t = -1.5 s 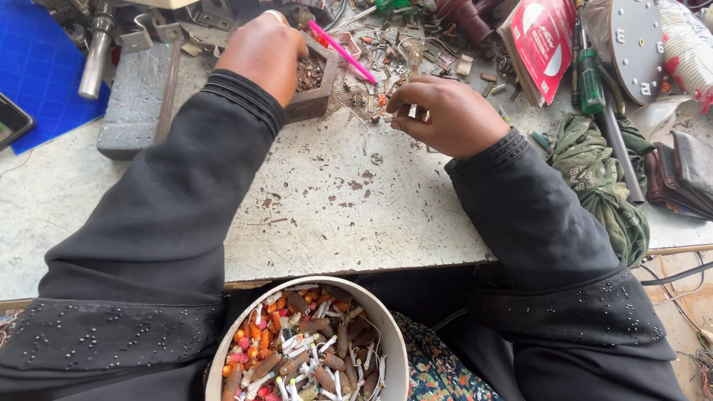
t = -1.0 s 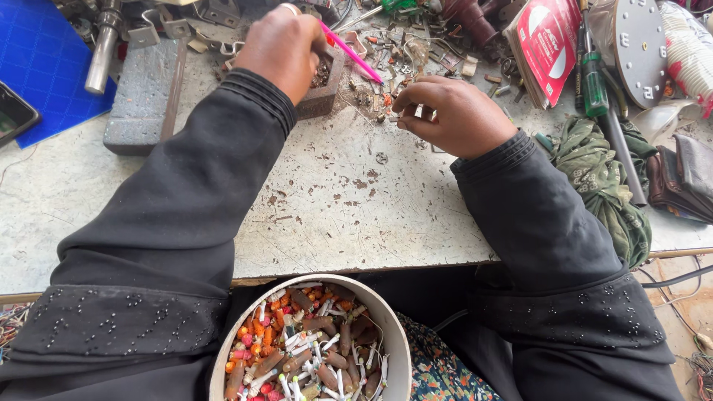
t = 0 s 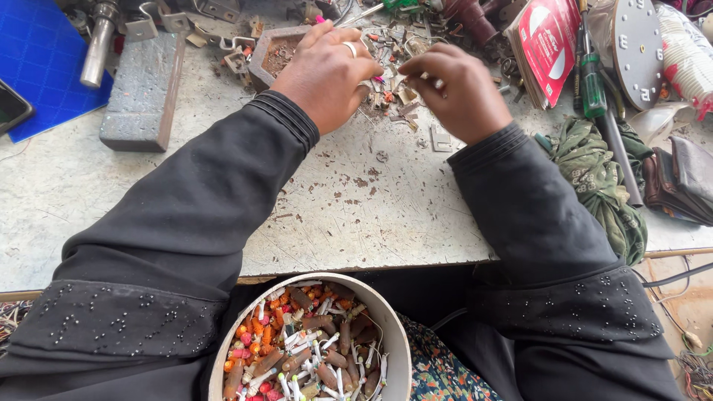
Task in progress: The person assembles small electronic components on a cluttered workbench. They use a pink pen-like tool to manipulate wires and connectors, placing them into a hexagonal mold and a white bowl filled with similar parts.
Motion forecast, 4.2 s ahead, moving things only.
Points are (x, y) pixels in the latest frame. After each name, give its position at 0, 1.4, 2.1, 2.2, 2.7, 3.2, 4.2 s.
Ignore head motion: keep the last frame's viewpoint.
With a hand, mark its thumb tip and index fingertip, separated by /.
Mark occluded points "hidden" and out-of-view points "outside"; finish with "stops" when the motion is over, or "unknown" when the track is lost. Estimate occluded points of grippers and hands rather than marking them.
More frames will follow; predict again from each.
left hand: (362, 83)/(377, 70) (340, 90)/(345, 86) (365, 81)/(361, 52) (373, 84)/(367, 58) (362, 64)/(356, 65) (371, 69)/(368, 57) (376, 68)/(373, 57)
right hand: (410, 83)/(401, 72) (385, 108)/(379, 96) (376, 82)/(382, 82) (379, 76)/(381, 70) (405, 118)/(398, 109) (399, 121)/(403, 105) (387, 110)/(381, 104)

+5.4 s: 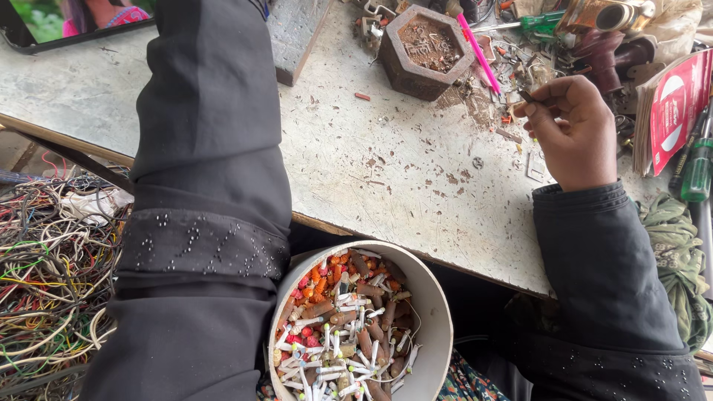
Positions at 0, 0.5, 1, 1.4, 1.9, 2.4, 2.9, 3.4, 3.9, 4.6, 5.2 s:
bunch of small metal strips: hidden hidden hidden hidden hidden hidden hidden hidden (485, 117) (459, 109) hidden
small dark metal strip: (528, 98) (525, 97) (522, 96) (522, 92) (574, 66) (542, 67) hidden hidden hidden hidden hidden
right hand: (531, 106)/(538, 99) (528, 105)/(535, 97) (528, 102)/(534, 94) (528, 103)/(533, 94) (579, 72)/(593, 71) (516, 108)/(580, 55) (545, 116)/(549, 102) (520, 170)/(536, 151) (504, 116)/(512, 100) (527, 118)/(526, 104) (522, 130)/(526, 123)

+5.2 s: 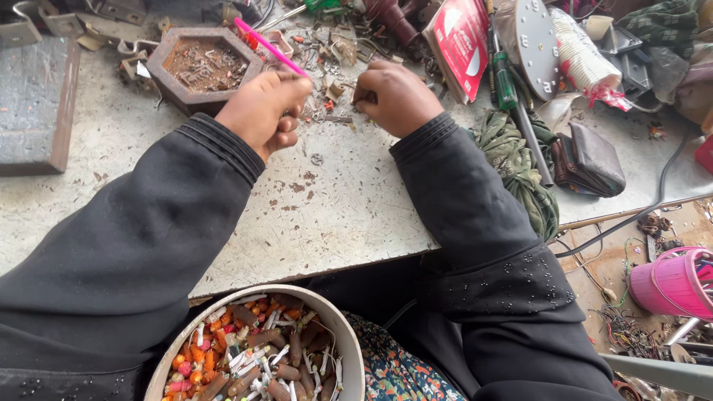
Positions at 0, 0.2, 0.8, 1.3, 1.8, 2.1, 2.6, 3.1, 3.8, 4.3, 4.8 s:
bunch of small metal strips: hidden hidden hidden (314, 105) (284, 114) (286, 113) (281, 112) (279, 117) (290, 109) (286, 114) (288, 117)
left hand: (305, 92)/(305, 88) (316, 93)/(316, 91) (316, 90)/(315, 91) (328, 104)/(335, 99) (299, 76)/(311, 79) (297, 73)/(310, 82) (292, 71)/(309, 80) (291, 78)/(303, 81) (296, 74)/(299, 76) (286, 83)/(301, 75) (288, 73)/(308, 85)
right hand: (360, 106)/(360, 99) (356, 101)/(361, 93) (359, 81)/(351, 70) (336, 92)/(326, 82) (383, 81)/(382, 72) (367, 99)/(367, 95) (362, 107)/(363, 100) (348, 123)/(349, 112) (360, 76)/(355, 61) (397, 97)/(405, 88) (385, 97)/(384, 92)

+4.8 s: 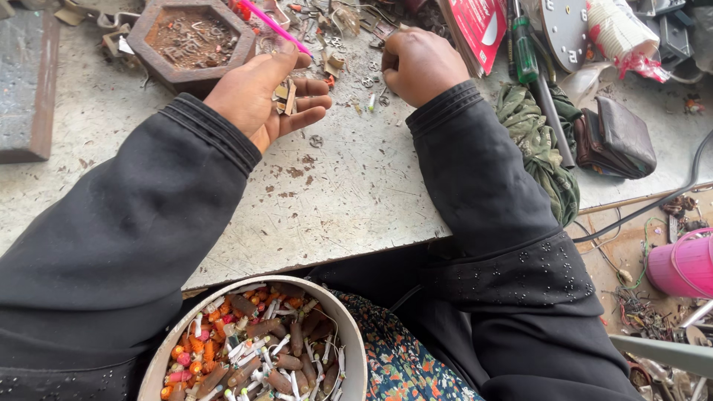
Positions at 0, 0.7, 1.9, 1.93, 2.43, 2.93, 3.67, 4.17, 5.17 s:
bunch of small metal strips: (286, 97) (287, 103) (293, 103) (292, 103) (282, 105) (282, 106) (287, 101) (278, 94) (271, 81)
left hand: (284, 47)/(307, 61) (304, 83)/(313, 62) (305, 69)/(316, 72) (305, 67)/(316, 72) (297, 59)/(309, 74) (296, 61)/(310, 75) (305, 61)/(304, 72) (285, 52)/(301, 62) (281, 37)/(291, 44)
right hand: (392, 73)/(391, 67) (395, 78)/(399, 70) (419, 24)/(418, 17) (428, 31)/(425, 25) (430, 50)/(416, 44) (395, 69)/(393, 56) (366, 59)/(363, 48) (372, 74)/(369, 64) (346, 145)/(327, 120)

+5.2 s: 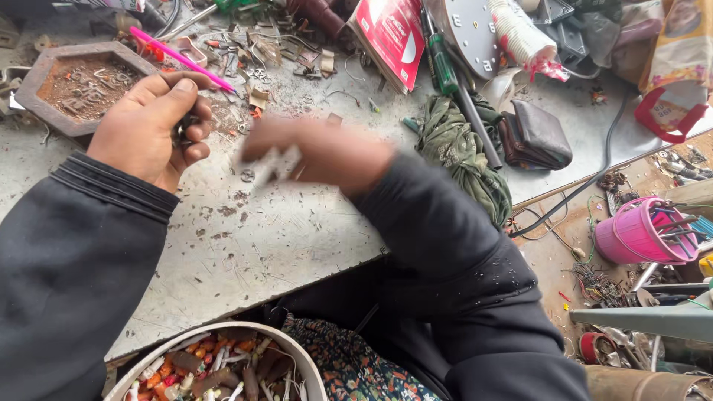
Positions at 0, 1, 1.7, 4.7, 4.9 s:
red and white booklet: (390, 37) (390, 37) (419, 37) (413, 81) (416, 81)
right hand: (271, 181)/(245, 160) (336, 82)/(326, 41) (378, 62)/(375, 57) (328, 60)/(333, 60) (333, 63)/(336, 62)

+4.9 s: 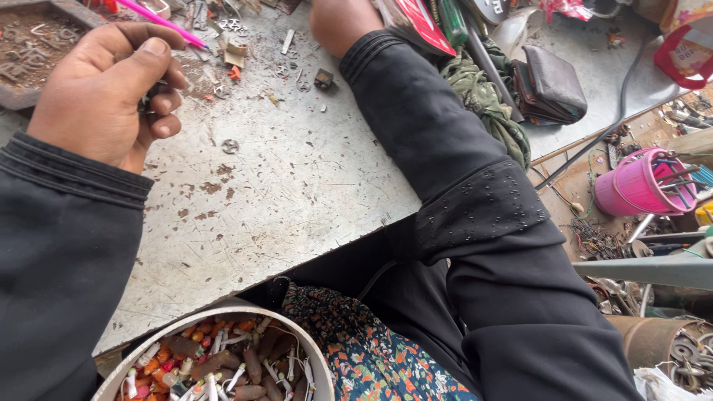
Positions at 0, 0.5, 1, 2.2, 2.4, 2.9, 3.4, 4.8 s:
red and white booklet: (421, 25) (405, 10) (405, 8) (419, 7) (416, 9) (423, 13) (389, 8) (389, 8)
brown hexagonal dish: (33, 47) (33, 47) (25, 57) outside outside outside stops
bunch of small metal strips: (150, 98) (143, 111) hidden hidden hidden hidden (116, 106) (139, 100)
left hand: (152, 45)/(161, 48) (147, 55)/(160, 43) (179, 87)/(153, 35) (101, 49)/(47, 62) (104, 50)/(67, 37) (124, 33)/(126, 34) (132, 42)/(141, 36) (131, 48)/(122, 41)
right hand: (323, 12)/(327, 10) (312, 8)/outside (312, 5)/outside (338, 29)/(337, 13) (334, 32)/(339, 15) (335, 1)/outside (281, 57)/(265, 8) (244, 40)/(241, 23)

